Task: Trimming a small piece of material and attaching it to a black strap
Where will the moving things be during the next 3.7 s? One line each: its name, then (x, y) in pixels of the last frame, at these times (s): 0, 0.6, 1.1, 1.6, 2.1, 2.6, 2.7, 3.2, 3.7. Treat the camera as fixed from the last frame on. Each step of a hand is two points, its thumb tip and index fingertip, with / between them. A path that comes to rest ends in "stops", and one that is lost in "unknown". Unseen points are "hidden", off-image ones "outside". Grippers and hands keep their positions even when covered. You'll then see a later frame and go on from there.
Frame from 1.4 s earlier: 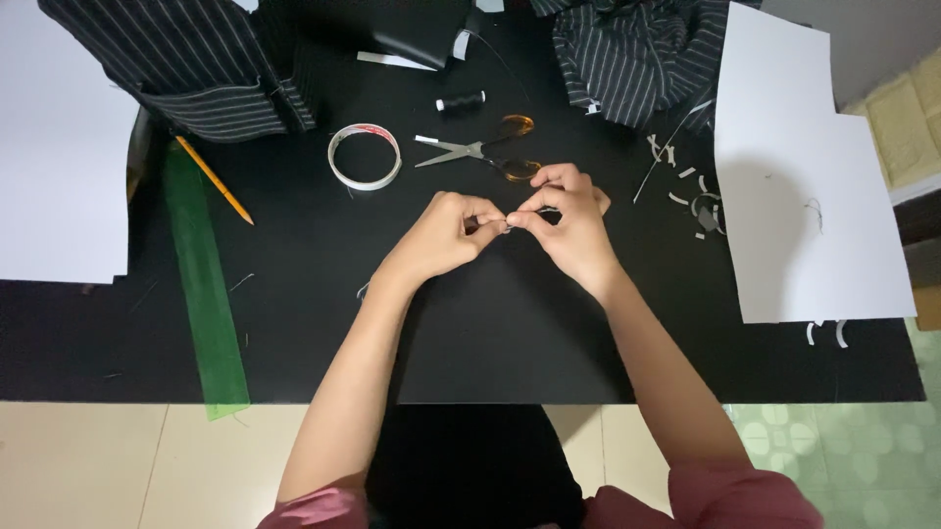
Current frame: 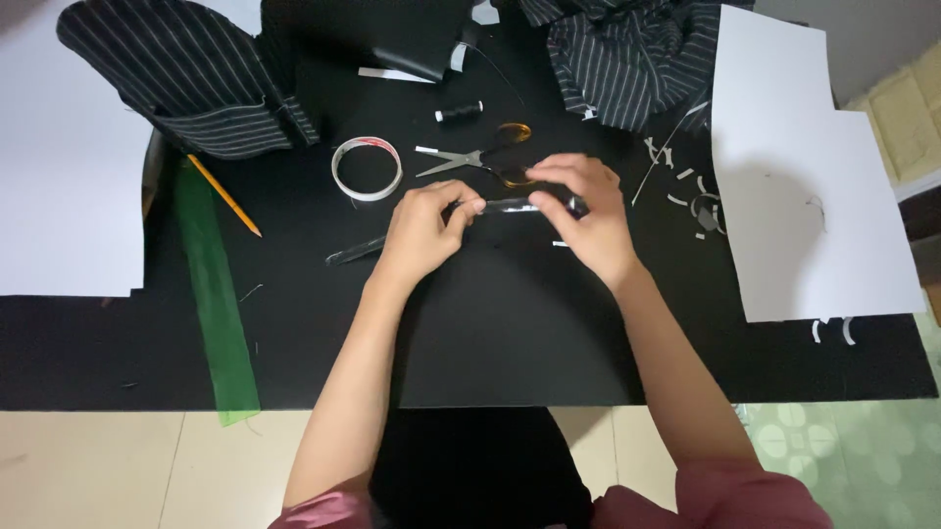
black strap: (462, 215) (451, 250) (444, 253) (442, 252) (441, 254) (447, 250) (447, 232) (462, 199) (460, 203)
small white tape piece: (426, 150) (420, 149) (404, 151) (404, 151) (413, 136) (425, 119) (460, 82) (492, 173) (488, 178)
left hand: (480, 203)/(480, 215) (500, 252)/(492, 251) (500, 253)/(492, 251) (500, 254)/(493, 251) (500, 254)/(493, 249) (501, 258)/(494, 246) (501, 235)/(492, 223) (486, 199)/(489, 184) (485, 198)/(489, 184)
right hand: (529, 195)/(529, 176) (433, 152)/(432, 145) (422, 152)/(412, 146) (414, 142)/(412, 143) (418, 148)/(423, 150) (446, 109)/(443, 102) (489, 81)/(483, 72) (536, 167)/(503, 166) (532, 172)/(500, 173)

